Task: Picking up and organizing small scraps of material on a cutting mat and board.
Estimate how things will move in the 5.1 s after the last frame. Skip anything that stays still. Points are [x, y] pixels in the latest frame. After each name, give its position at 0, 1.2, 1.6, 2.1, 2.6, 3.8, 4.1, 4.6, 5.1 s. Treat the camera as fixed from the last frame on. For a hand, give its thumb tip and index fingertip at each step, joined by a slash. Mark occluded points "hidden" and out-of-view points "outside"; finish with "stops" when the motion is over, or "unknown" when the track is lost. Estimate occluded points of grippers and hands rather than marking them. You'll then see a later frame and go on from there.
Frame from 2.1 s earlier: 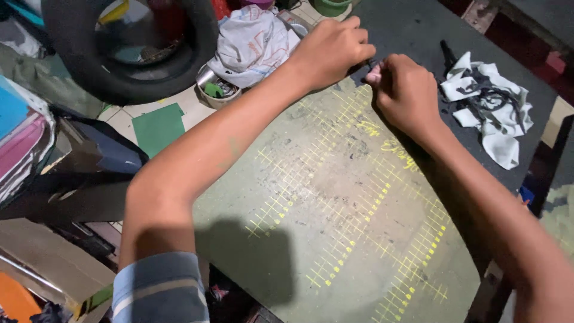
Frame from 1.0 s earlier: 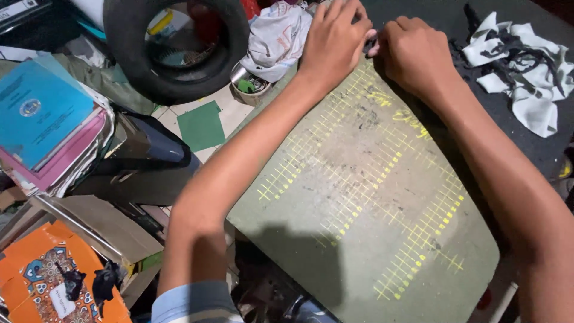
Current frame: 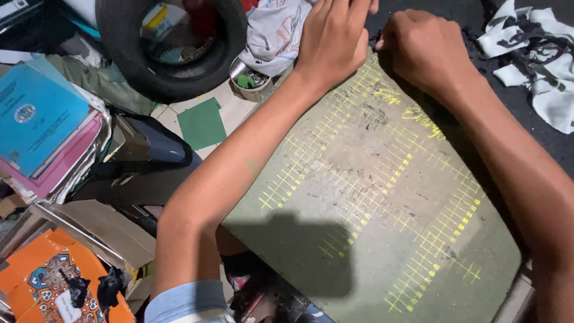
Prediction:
small black scrap of material: [374, 42] [372, 43] [378, 40] [403, 41] [395, 41] [404, 35] [395, 38] [397, 33] [384, 35]
left hand: [353, 22]/[368, 8] [355, 45]/[367, 28] [371, 32]/[374, 32] [386, 45]/[388, 31] [393, 48]/[388, 38] [375, 34]/[383, 31] [375, 39]/[382, 30] [372, 36]/[384, 27] [394, 43]/[391, 27]
right hand: [389, 39]/[392, 40] [394, 39]/[395, 39] [392, 33]/[397, 36] [411, 22]/[402, 29] [397, 53]/[408, 43] [408, 33]/[403, 34] [390, 53]/[404, 40] [392, 39]/[406, 38] [397, 33]/[412, 32]

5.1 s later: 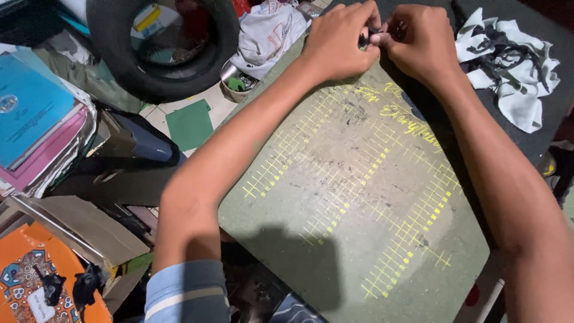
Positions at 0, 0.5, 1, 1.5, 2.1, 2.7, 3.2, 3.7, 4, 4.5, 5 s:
small black scrap of material: [366, 38] [383, 42] [369, 40] [363, 38] [368, 39] hidden hidden [370, 37] [372, 37] [370, 40] [364, 37]
thin metal hand tool: hidden hidden hidden hidden hidden hidden hidden [347, 36] [348, 27] [349, 14] [350, 0]
left hand: [375, 44]/[372, 29] [364, 41]/[366, 42] [363, 33]/[362, 34] [361, 20]/[369, 15] [350, 41]/[342, 49] [367, 42]/[370, 31] [353, 53]/[364, 34] [367, 54]/[357, 42] [362, 52]/[356, 48] [345, 43]/[352, 32] [368, 18]/[363, 19]
right hand: [378, 37]/[392, 36] [407, 6]/[394, 31] [367, 49]/[375, 40] [372, 39]/[382, 37] [370, 39]/[381, 43] [377, 37]/[383, 42] [373, 41]/[383, 42] [369, 40]/[382, 41] stops

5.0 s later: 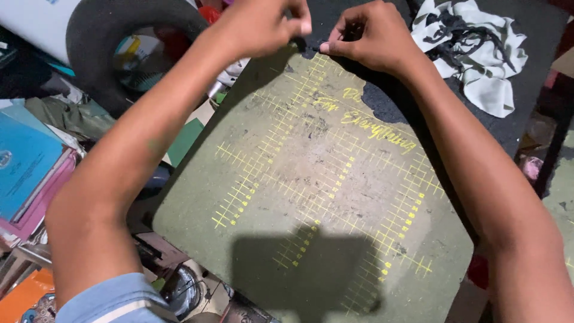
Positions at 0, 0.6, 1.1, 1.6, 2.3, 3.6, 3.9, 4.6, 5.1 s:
left hand: [310, 28]/[307, 29] [311, 53]/[308, 51] [314, 47]/[310, 39] unknown
right hand: [318, 50]/[334, 48] [320, 49]/[335, 47] [320, 49]/[336, 48] [319, 50]/[333, 49] [321, 51]/[332, 48] [342, 61]/[345, 55] [358, 60]/[352, 58] [344, 50]/[356, 50] [332, 62]/[343, 50]

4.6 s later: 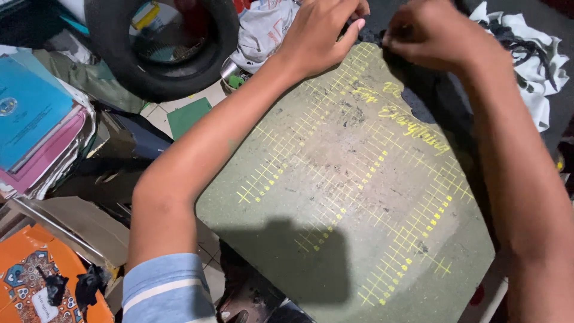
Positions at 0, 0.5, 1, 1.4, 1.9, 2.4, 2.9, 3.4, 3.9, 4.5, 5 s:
small black scrap of material: [371, 37] [371, 37] [365, 32] [373, 37] [370, 39] [364, 31] [354, 37] [356, 35] [383, 26] [392, 26] [394, 28]
left hand: [362, 19]/[360, 19] [361, 19]/[357, 21] [372, 39]/[372, 20] [366, 35]/[363, 34] [364, 32]/[359, 34] [362, 25]/[354, 30] [367, 39]/[357, 31] [371, 43]/[353, 33] [374, 38]/[368, 17] [369, 20]/[384, 8] [364, 19]/[381, 8]
right hand: [391, 44]/[403, 46] [377, 55]/[389, 44] [397, 41]/[391, 39] [393, 10]/[384, 30] [374, 42]/[378, 40] [385, 31]/[384, 27] [382, 29]/[382, 26] [368, 25]/[379, 20] outside/[393, 23] [400, 14]/[391, 12] [383, 42]/[388, 31]

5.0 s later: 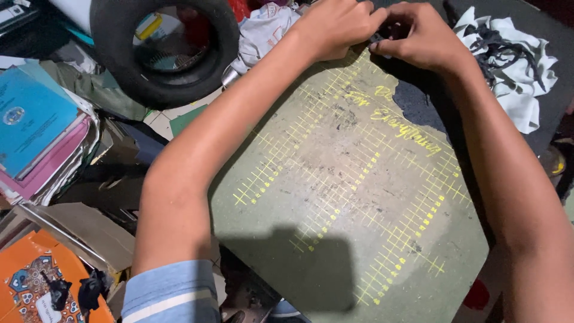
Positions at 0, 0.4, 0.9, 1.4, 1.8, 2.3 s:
small black scrap of material: [382, 34] [389, 35] [385, 32] [385, 32] [370, 32] hidden
thin metal hand tool: hidden hidden [326, 4] [309, 5] [313, 1] hidden
right hand: [373, 48]/[377, 37] [363, 48]/[362, 33] [362, 39]/[364, 37] [363, 38]/[364, 35] [359, 39]/[361, 33] [361, 43]/[353, 47]

